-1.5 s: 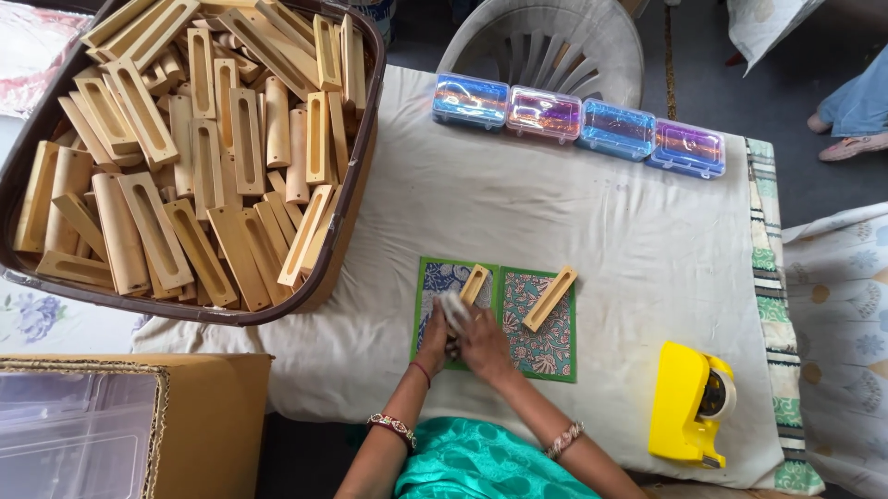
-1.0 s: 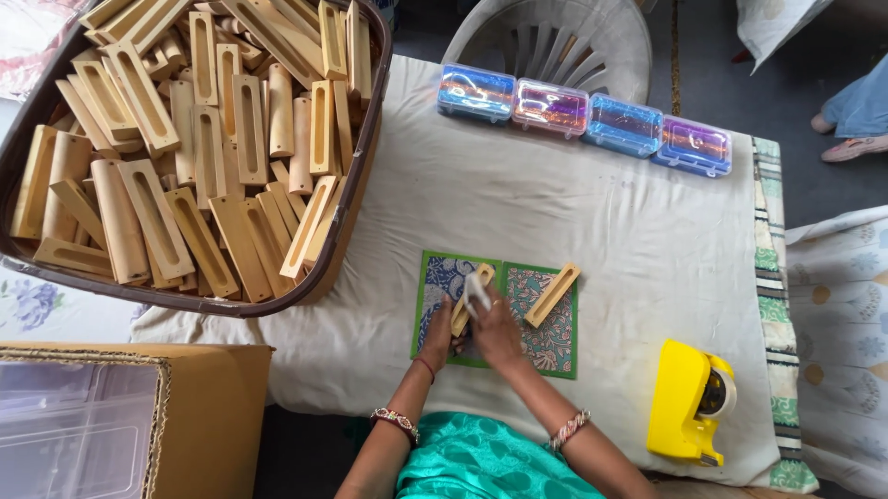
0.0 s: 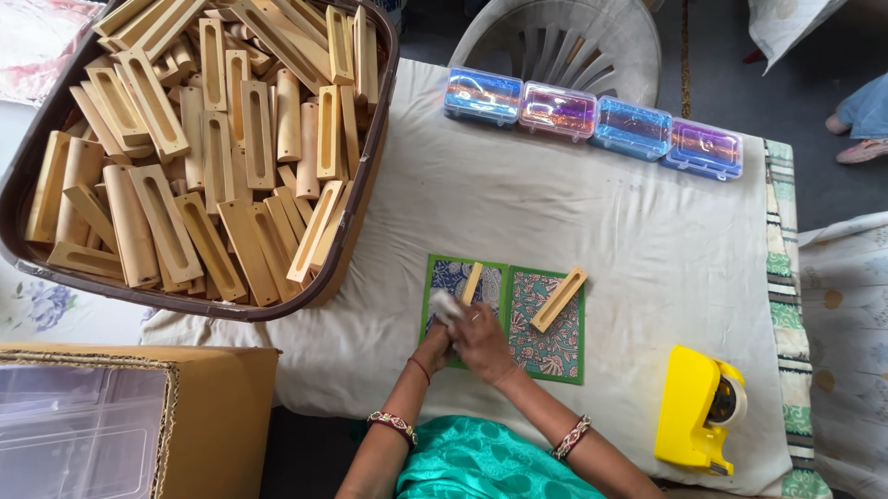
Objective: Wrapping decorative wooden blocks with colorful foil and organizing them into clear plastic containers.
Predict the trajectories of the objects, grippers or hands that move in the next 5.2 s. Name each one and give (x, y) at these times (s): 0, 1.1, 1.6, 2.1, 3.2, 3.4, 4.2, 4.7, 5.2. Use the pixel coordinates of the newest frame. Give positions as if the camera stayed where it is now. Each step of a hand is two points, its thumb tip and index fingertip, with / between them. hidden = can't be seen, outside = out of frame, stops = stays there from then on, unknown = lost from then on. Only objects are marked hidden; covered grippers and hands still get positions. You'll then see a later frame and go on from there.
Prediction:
slotted wooden block: (466, 299) (487, 319) (480, 287) (468, 288) (491, 323) (499, 308) (486, 305) (479, 284) (479, 281)
white wiping cloth: (447, 308) (509, 264) (473, 303) (480, 290) (507, 265) (519, 272) (511, 286) (484, 346) (478, 300)
left hand: (455, 306)/(465, 313) (487, 293)/(501, 310) (467, 278)/(482, 286) (460, 265)/(475, 277) (504, 295)/(501, 318) (503, 297)/(510, 316) (482, 286)/(490, 312) (470, 273)/(479, 297) (466, 279)/(484, 285)
right hand: (457, 323)/(457, 306) (500, 278)/(506, 267) (475, 332)/(474, 307) (478, 316)/(481, 293) (508, 264)/(505, 265) (529, 253)/(523, 266) (504, 311)/(504, 290) (478, 347)/(478, 328) (476, 318)/(477, 298)

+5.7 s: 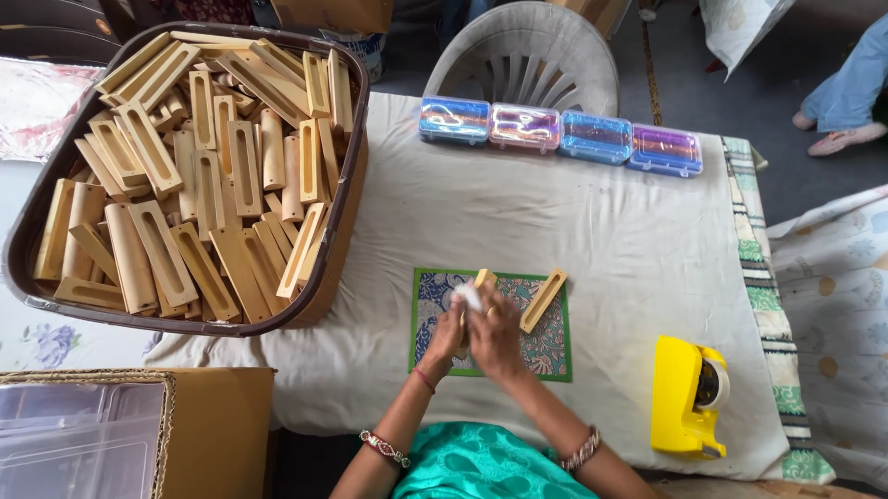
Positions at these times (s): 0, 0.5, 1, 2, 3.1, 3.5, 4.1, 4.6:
slotted wooden block: (473, 309) (473, 306) (467, 302) (483, 314) (470, 300) (467, 319) (456, 324) (450, 322)
white wiping cloth: (468, 299) (488, 304) (484, 336) (510, 272) (485, 306) (478, 341) (470, 319) (470, 313)
left hand: (458, 300)/(473, 326) (465, 299)/(483, 321) (456, 291)/(465, 290) (477, 305)/(491, 319) (461, 295)/(481, 303) (452, 307)/(467, 311) (452, 308)/(466, 323) (440, 317)/(452, 327)
right hand: (470, 314)/(466, 298) (482, 300)/(485, 282) (478, 350)/(477, 330) (505, 268)/(501, 265) (479, 324)/(480, 298) (481, 357)/(468, 336) (470, 331)/(466, 311) (466, 314)/(458, 292)

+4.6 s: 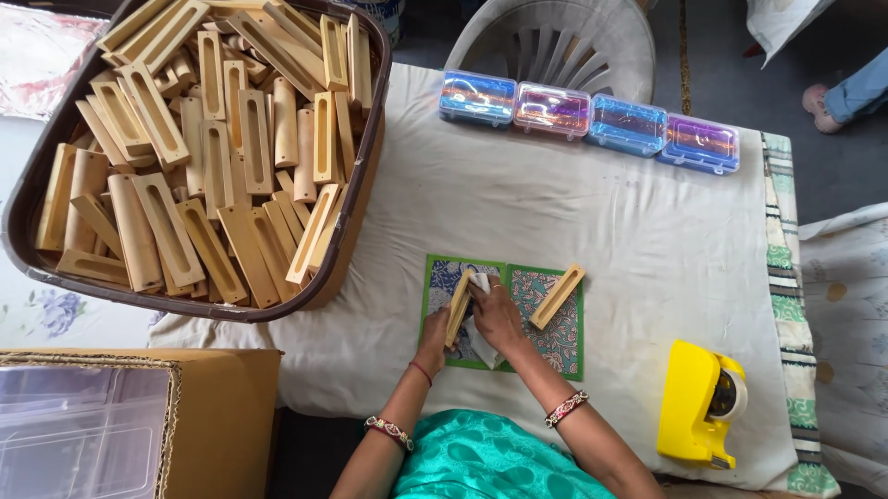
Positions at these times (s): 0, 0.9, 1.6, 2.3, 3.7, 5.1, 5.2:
slotted wooden block: (457, 309) (471, 304) (464, 288) (449, 235) stops
slotted wooden block: (556, 298) (556, 298) (556, 298) (556, 298) (504, 299) (502, 292) (503, 291)
white wiping cloth: (479, 302) (464, 295) (482, 314) (589, 337) (522, 286) (513, 290) (502, 312)
left hand: (447, 303)/(458, 314) (448, 300)/(467, 312) (464, 289)/(468, 307) (545, 329)/(530, 301) (486, 331)/(473, 319) (482, 312)/(483, 322) (483, 314)/(484, 323)
right hand: (475, 303)/(468, 280) (458, 307)/(456, 291) (471, 316)/(476, 297) (578, 346)/(597, 327) (518, 306)/(512, 287) (511, 307)/(495, 278) (506, 321)/(487, 294)

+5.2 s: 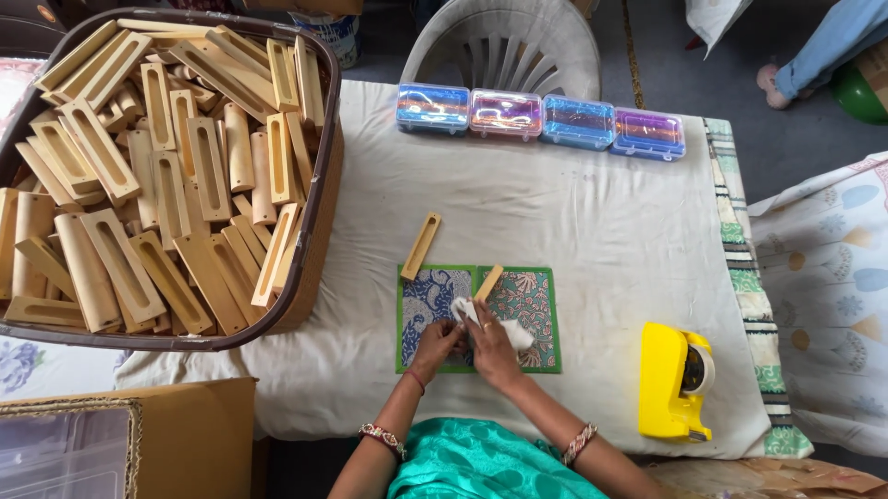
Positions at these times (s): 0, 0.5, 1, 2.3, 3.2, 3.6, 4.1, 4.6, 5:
slotted wooden block: (479, 298) (475, 306) (474, 319) (481, 313) (457, 293) (457, 299) (462, 303) (477, 316) (472, 322)
white wiping cloth: (480, 319) (484, 278) (489, 293) (512, 286) (457, 370) (468, 338) (476, 336) (482, 299) (514, 295)
left hand: (463, 323)/(464, 332) (459, 309)/(473, 321) (460, 308)/(472, 327) (474, 305)/(486, 323) (455, 290)/(463, 303) (442, 287)/(459, 299) (454, 296)/(468, 293) (464, 299)/(485, 316) (467, 315)/(481, 329)
right hand: (485, 328)/(463, 302) (491, 294)/(476, 270) (497, 315)/(480, 290) (507, 271)/(500, 271) (459, 354)/(457, 330) (469, 353)/(463, 336) (476, 349)/(464, 338) (492, 315)/(479, 299) (515, 278)/(523, 250)

